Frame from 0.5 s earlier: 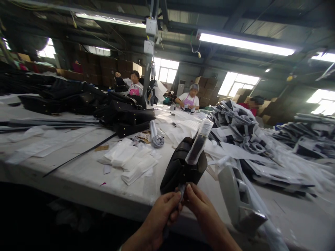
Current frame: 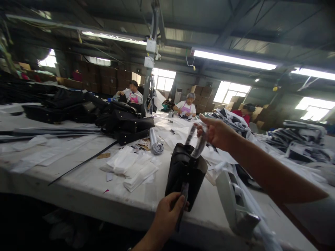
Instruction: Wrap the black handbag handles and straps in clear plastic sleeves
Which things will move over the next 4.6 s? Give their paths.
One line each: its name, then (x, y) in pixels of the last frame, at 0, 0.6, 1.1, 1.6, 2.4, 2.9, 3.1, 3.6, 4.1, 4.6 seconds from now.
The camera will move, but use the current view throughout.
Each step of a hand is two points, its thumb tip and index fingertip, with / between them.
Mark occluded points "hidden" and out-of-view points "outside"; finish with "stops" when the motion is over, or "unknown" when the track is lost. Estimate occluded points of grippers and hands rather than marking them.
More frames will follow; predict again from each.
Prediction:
clear plastic sleeve: hidden hidden hidden (125, 157) (138, 167) (158, 201) (157, 201) (137, 230) (132, 241) (153, 224)
left hand: (183, 193)/(186, 198) (173, 197)/(169, 189) (173, 203)/(175, 217) (130, 160)/(127, 158) (144, 167)/(140, 162) (168, 205)/(167, 210) (166, 196)/(169, 204) (147, 213)/(143, 217) (143, 224)/(141, 227) (160, 205)/(160, 208)
right hand: (199, 114)/(197, 122) (198, 128)/(198, 125) (171, 198)/(165, 199) (171, 192)/(164, 199) (171, 192)/(163, 194) (170, 195)/(163, 194) (169, 196)/(163, 199) (171, 193)/(165, 191) (168, 188)/(164, 186) (172, 193)/(166, 201)

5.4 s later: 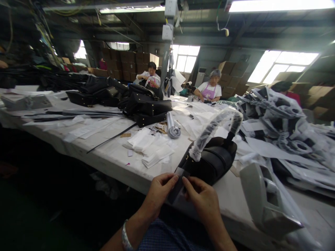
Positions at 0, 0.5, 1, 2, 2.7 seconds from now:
clear plastic sleeve: (176, 185) (177, 181) (182, 175) (176, 182) (183, 173)
left hand: (180, 177)/(182, 178) (180, 174)/(180, 175) (180, 184)/(187, 179) (180, 171)/(179, 171) (178, 180)/(184, 176)
right hand: (183, 178)/(181, 182) (183, 174)/(182, 181) (183, 174)/(183, 184) (186, 171)/(182, 181) (184, 174)/(178, 179)

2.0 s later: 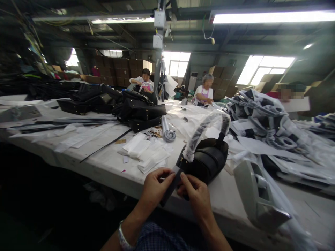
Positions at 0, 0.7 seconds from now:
clear plastic sleeve: (171, 185) (178, 176)
left hand: (175, 174)/(175, 174) (173, 183)/(179, 179)

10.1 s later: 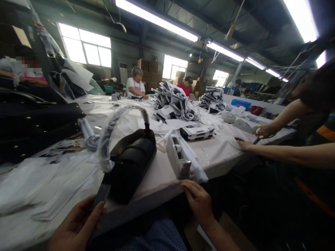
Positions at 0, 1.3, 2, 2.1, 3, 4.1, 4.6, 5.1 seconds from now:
black handbag: hidden (132, 164) (131, 164) (131, 165) (130, 166) (123, 162) (124, 162) (128, 164)
clear plastic sleeve: hidden (101, 199) (103, 198) (103, 198) (103, 199) (97, 205) (100, 204) (104, 209)
right hand: (186, 188)/(180, 186) (171, 182)/(171, 171) (185, 155)/(184, 158) (187, 154)/(185, 155) (188, 175)/(188, 174) (101, 196)/(107, 201) (104, 197)/(107, 196) (109, 200)/(110, 201)

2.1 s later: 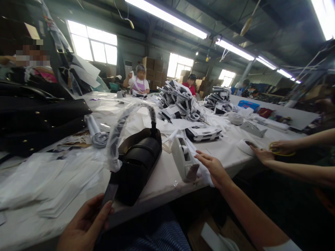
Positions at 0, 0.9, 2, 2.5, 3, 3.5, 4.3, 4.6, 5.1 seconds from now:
black handbag: (137, 163) (137, 165) (131, 161) (132, 160) (135, 163) (134, 161) (133, 164) (129, 165) (130, 163)
clear plastic sleeve: (109, 197) (109, 198) (104, 204) (107, 203) (111, 209) (108, 207) (107, 208) (103, 208) (103, 206)
left hand: (111, 203)/(105, 195) (113, 204)/(108, 197) (110, 202)/(112, 197) (109, 204)/(112, 198) (111, 212)/(115, 210) (112, 213)/(113, 214) (109, 209)/(113, 210) (105, 210)/(109, 204) (106, 209)/(112, 194)
right hand: (196, 155)/(193, 157) (196, 177)/(196, 176) (108, 195)/(114, 201) (111, 197)/(114, 195) (116, 200)/(116, 200) (108, 201)/(110, 193) (122, 200)/(119, 198) (114, 202)/(113, 197) (103, 198)/(109, 200)

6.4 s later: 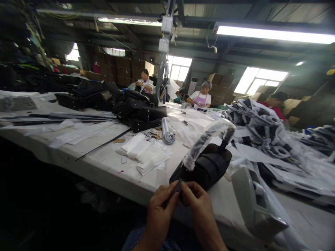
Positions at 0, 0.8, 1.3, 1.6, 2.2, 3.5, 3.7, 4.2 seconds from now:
black handbag: (204, 167) (206, 168) (198, 176) (211, 171) (209, 159) hidden hidden (222, 156)
clear plastic sleeve: (177, 189) (178, 188) (176, 192) (189, 186) hidden hidden hidden (209, 169)
left hand: (179, 194)/(179, 183) (180, 192)/(177, 189) (176, 202)/(176, 201) (169, 185)/(170, 186) (175, 152)/(172, 140) (176, 132)/(174, 132) (185, 126)/(182, 131) (222, 134)/(219, 132)
right hand: (182, 183)/(181, 192) (188, 181)/(183, 187) (219, 150)/(213, 146) (228, 106)/(217, 111) (225, 95)/(230, 113) unknown

